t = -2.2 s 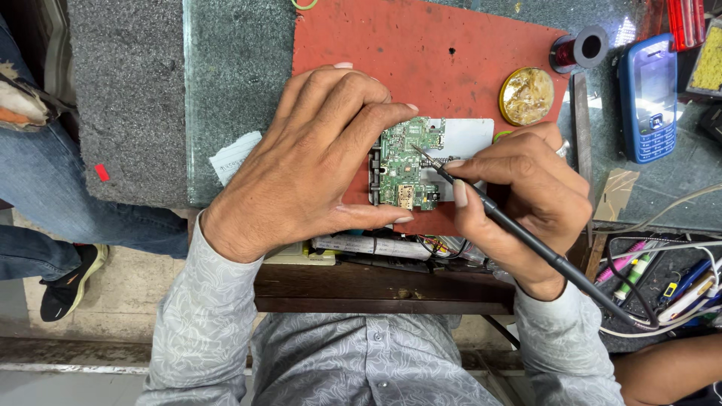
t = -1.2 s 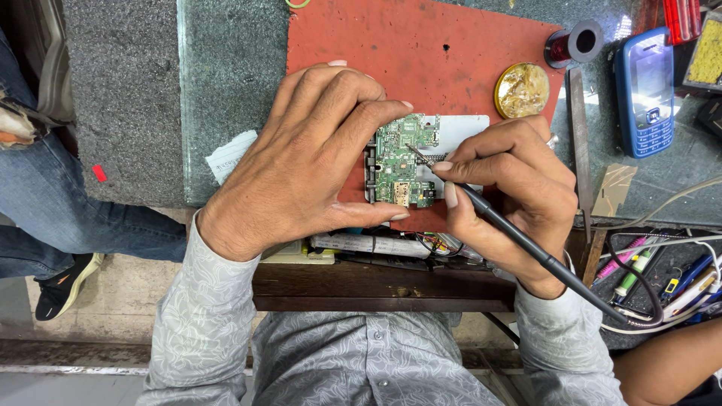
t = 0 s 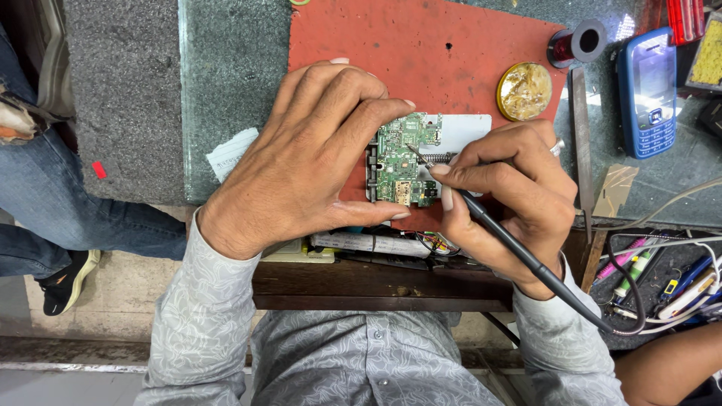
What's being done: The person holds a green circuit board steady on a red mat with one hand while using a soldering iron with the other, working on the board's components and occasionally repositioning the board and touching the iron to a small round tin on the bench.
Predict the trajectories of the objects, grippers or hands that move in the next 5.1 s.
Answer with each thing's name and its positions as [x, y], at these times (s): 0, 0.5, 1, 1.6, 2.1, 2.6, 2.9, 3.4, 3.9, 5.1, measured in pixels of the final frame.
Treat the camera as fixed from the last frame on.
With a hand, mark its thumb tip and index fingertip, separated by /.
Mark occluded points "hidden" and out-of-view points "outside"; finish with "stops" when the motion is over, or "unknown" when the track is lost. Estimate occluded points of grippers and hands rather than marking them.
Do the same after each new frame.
right hand: [448, 196]/[450, 174] [439, 181]/[447, 166] [438, 183]/[450, 166] [444, 188]/[455, 175] [442, 184]/[454, 171] [441, 186]/[453, 173] [444, 186]/[457, 173] [442, 185]/[455, 172] [447, 183]/[457, 171] [438, 180]/[448, 168]

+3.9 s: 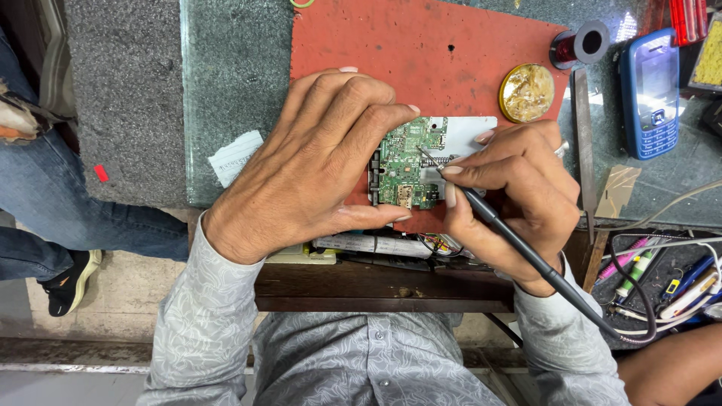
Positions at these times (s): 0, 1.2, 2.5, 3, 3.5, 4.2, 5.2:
black soldering iron: [511, 236] [506, 237] [588, 215] [590, 214] [591, 213] [518, 234] [503, 235]
left hand: [402, 222]/[408, 110] [393, 220]/[407, 109] [396, 206]/[399, 102] [393, 205]/[398, 102] [394, 207]/[399, 103] [399, 211]/[403, 103] [401, 212]/[403, 102]
right hand: [448, 184]/[458, 173] [439, 181]/[449, 170] [521, 136]/[533, 134] [528, 136]/[539, 132] [524, 133]/[537, 133] [449, 179]/[463, 166] [440, 178]/[449, 169]

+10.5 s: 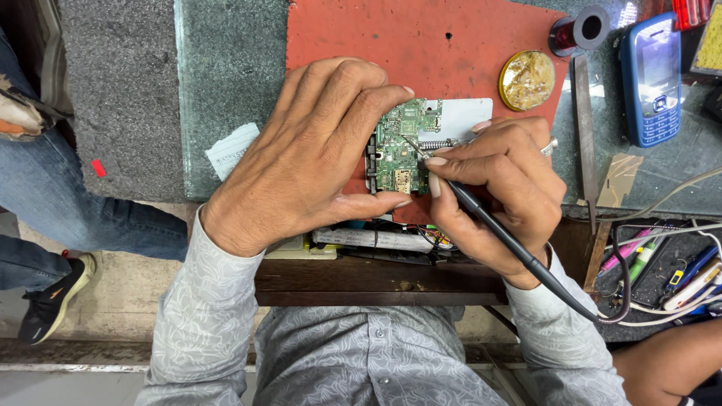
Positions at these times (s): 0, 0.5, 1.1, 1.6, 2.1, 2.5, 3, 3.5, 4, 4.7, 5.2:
black soldering iron: [498, 229] [498, 228] [498, 227] [500, 227] [496, 221] [499, 219] [497, 221] [501, 220] [512, 224] [505, 226] [505, 226]
right hand: [433, 172]/[439, 163] [433, 174]/[441, 166] [430, 177]/[440, 163] [435, 179]/[445, 164] [432, 171]/[440, 156] [438, 170]/[444, 152] [435, 171]/[440, 156] [441, 164]/[448, 152] [451, 167]/[462, 156] [442, 168]/[453, 160] [447, 174]/[457, 166]

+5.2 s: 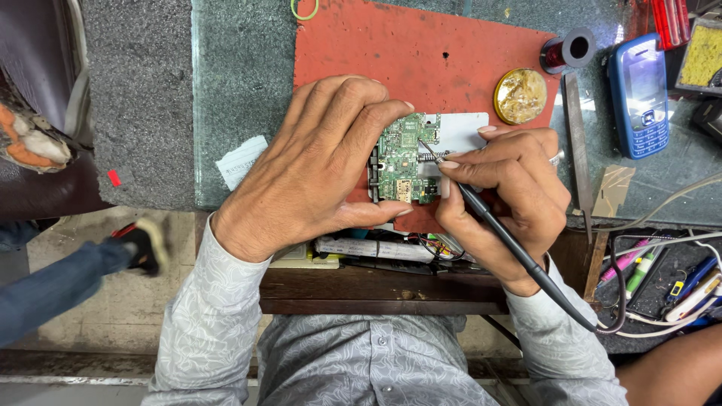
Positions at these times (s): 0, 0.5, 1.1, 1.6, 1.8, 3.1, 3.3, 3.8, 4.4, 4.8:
green circuit board clamped in a metal holder: [408, 157] [407, 157] [408, 157] [408, 157] [408, 157] [408, 156] [407, 157] [407, 157] [405, 147] [369, 111]
black soldering iron: [504, 235] [504, 235] [505, 234] [503, 236] [504, 233] [504, 234] [504, 237] [505, 237] [558, 224] [567, 215]
left hand: [403, 212]/[402, 106] [403, 209]/[401, 107] [404, 212]/[402, 108] [400, 210]/[401, 107] [401, 210]/[401, 107] [406, 213]/[402, 107] [401, 211]/[401, 108] [399, 210]/[399, 108] [399, 200]/[396, 94] [397, 157]/[325, 63]
right hand: [447, 184]/[457, 176] [443, 179]/[451, 169] [444, 178]/[452, 168] [442, 179]/[451, 171] [446, 178]/[455, 165] [441, 177]/[450, 166] [442, 176]/[451, 172] [441, 177]/[451, 171] [511, 156]/[523, 150] [525, 146]/[521, 151]

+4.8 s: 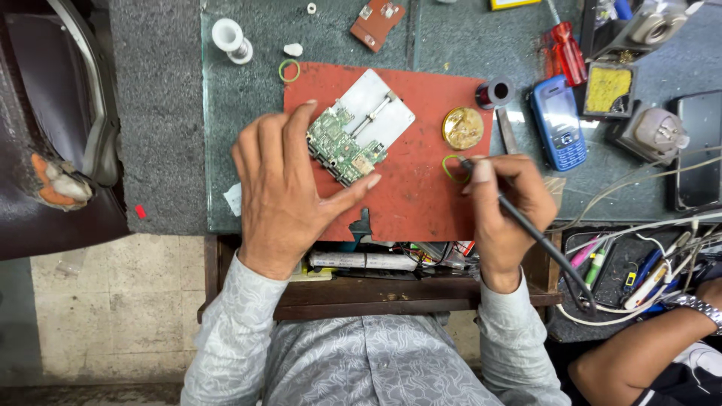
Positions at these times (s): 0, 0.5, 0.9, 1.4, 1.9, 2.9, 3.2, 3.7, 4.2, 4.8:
green circuit board clamped in a metal holder: [349, 142] [357, 160] [361, 165] [365, 161] [369, 159] [380, 159] stops
black soldering iron: [521, 219] [500, 214] [492, 221] [499, 213] [493, 222] [468, 233] [465, 236] [455, 232] stops
left hand: [375, 178]/[310, 106] [343, 215]/[324, 136] [355, 204]/[348, 129] [389, 197]/[351, 125] [366, 211]/[354, 139] [375, 206]/[368, 148] [365, 206]/[375, 150] [368, 200]/[366, 145] stops
right hand: [482, 163]/[480, 167] [453, 163]/[456, 166] [447, 175]/[451, 165] [458, 161]/[470, 154] [454, 168]/[465, 160] [415, 193]/[421, 180] [409, 195]/[415, 181] [403, 195]/[413, 182] stops

